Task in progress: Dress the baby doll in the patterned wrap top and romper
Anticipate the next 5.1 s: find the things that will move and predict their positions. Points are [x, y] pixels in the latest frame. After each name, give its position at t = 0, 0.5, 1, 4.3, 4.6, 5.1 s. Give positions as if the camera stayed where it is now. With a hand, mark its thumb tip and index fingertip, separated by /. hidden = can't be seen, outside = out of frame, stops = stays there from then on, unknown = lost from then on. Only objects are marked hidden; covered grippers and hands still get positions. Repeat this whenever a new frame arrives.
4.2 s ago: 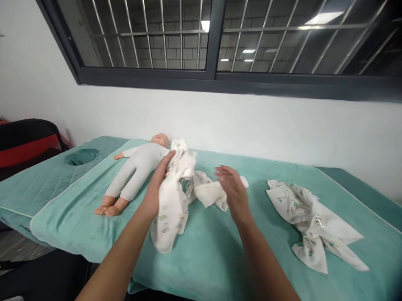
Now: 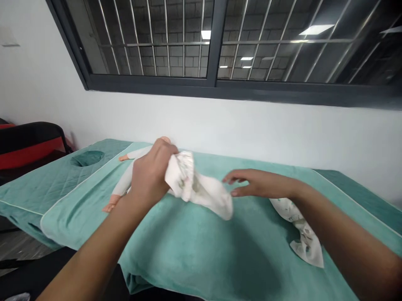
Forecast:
cream patterned romper: [193, 186] [181, 210] [194, 187] hidden [75, 271] [75, 271]
white patterned wrap top: [309, 244] [309, 244] [309, 244] [309, 244] [309, 244] [314, 219]
left hand: [176, 161]/[178, 155] [183, 181]/[185, 182] [165, 168]/[168, 163] unknown
right hand: [232, 190]/[224, 181] [209, 162]/[201, 160] [221, 160]/[216, 158] [187, 236]/[182, 231] [195, 239]/[189, 237] [304, 221]/[296, 210]

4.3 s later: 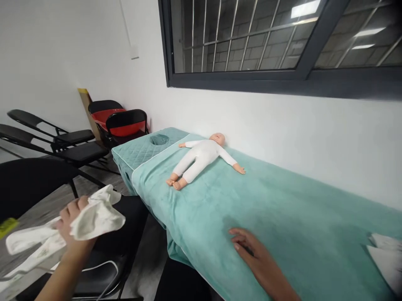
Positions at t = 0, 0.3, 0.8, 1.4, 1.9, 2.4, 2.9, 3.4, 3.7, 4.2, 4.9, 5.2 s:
white patterned wrap top: [389, 263] [389, 263] outside outside [282, 204] [276, 216] [268, 219] [267, 223] [276, 223] [277, 220] [299, 246] [274, 221]
white patterned baby pants: outside outside outside outside [394, 271] outside outside outside outside outside outside outside
right hand: [236, 243]/[230, 234] [247, 251]/[239, 245] outside unknown

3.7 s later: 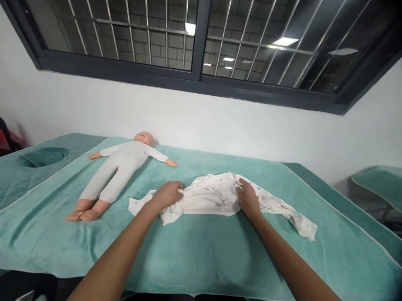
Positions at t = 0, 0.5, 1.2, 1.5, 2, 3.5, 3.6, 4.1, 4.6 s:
white patterned wrap top: [198, 197] [193, 196] [193, 215] [186, 200] [193, 202] [198, 192] [200, 191] [202, 193] [198, 191]
white patterned baby pants: [276, 206] [274, 203] [293, 206] stops
left hand: [179, 193]/[181, 190] [178, 178]/[172, 183] [201, 188]/[204, 191] [146, 176]/[150, 170] [167, 174]/[158, 178] [187, 178]/[185, 171] [188, 178]/[185, 171] [190, 178]/[186, 170] [154, 170]/[150, 167]
right hand: [237, 187]/[238, 179] [261, 195]/[254, 190] [203, 192]/[198, 179] [220, 168]/[213, 166] [257, 179]/[249, 171] [216, 178]/[212, 173] [230, 177]/[230, 175] [247, 171]/[247, 170] [230, 181]/[227, 180]

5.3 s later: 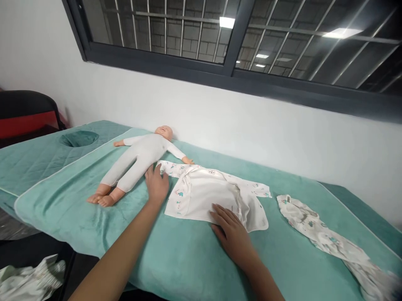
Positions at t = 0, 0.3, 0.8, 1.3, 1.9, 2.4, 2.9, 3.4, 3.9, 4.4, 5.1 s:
left hand: [165, 172]/[163, 165] [182, 200]/[184, 196] [182, 212]/[184, 211] [180, 214]/[182, 214] [181, 213]/[181, 214] [174, 205]/[173, 214] [166, 206]/[170, 197] [173, 209]/[179, 206] [172, 211]/[180, 207] [186, 220]/[192, 210] [189, 222]/[194, 217]
right hand: [213, 226]/[207, 214] [202, 203]/[199, 194] [189, 171]/[193, 176] [199, 168]/[200, 173] [198, 172]/[199, 169] [202, 166]/[201, 166] [197, 167]/[197, 166] [187, 177]/[185, 172] [179, 186]/[178, 173] [176, 188]/[177, 173] [223, 231]/[221, 213]

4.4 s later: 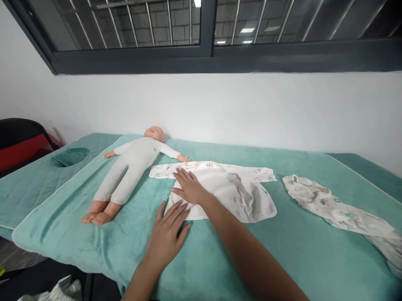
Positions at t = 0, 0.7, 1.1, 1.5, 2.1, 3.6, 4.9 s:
white patterned wrap top: [217, 191] [217, 191] [213, 192] [213, 195] [212, 197] [213, 196] [185, 172]
left hand: [186, 223]/[191, 211] [189, 225]/[194, 218] [185, 219]/[195, 217] [188, 224]/[193, 223] [190, 225]/[190, 230] [191, 230]/[189, 238] [122, 153]/[131, 161]
right hand: [172, 190]/[172, 174] [227, 227]/[222, 209] [247, 220]/[241, 219] [254, 226]/[248, 226] [243, 219]/[242, 224] [267, 198]/[269, 193] unknown

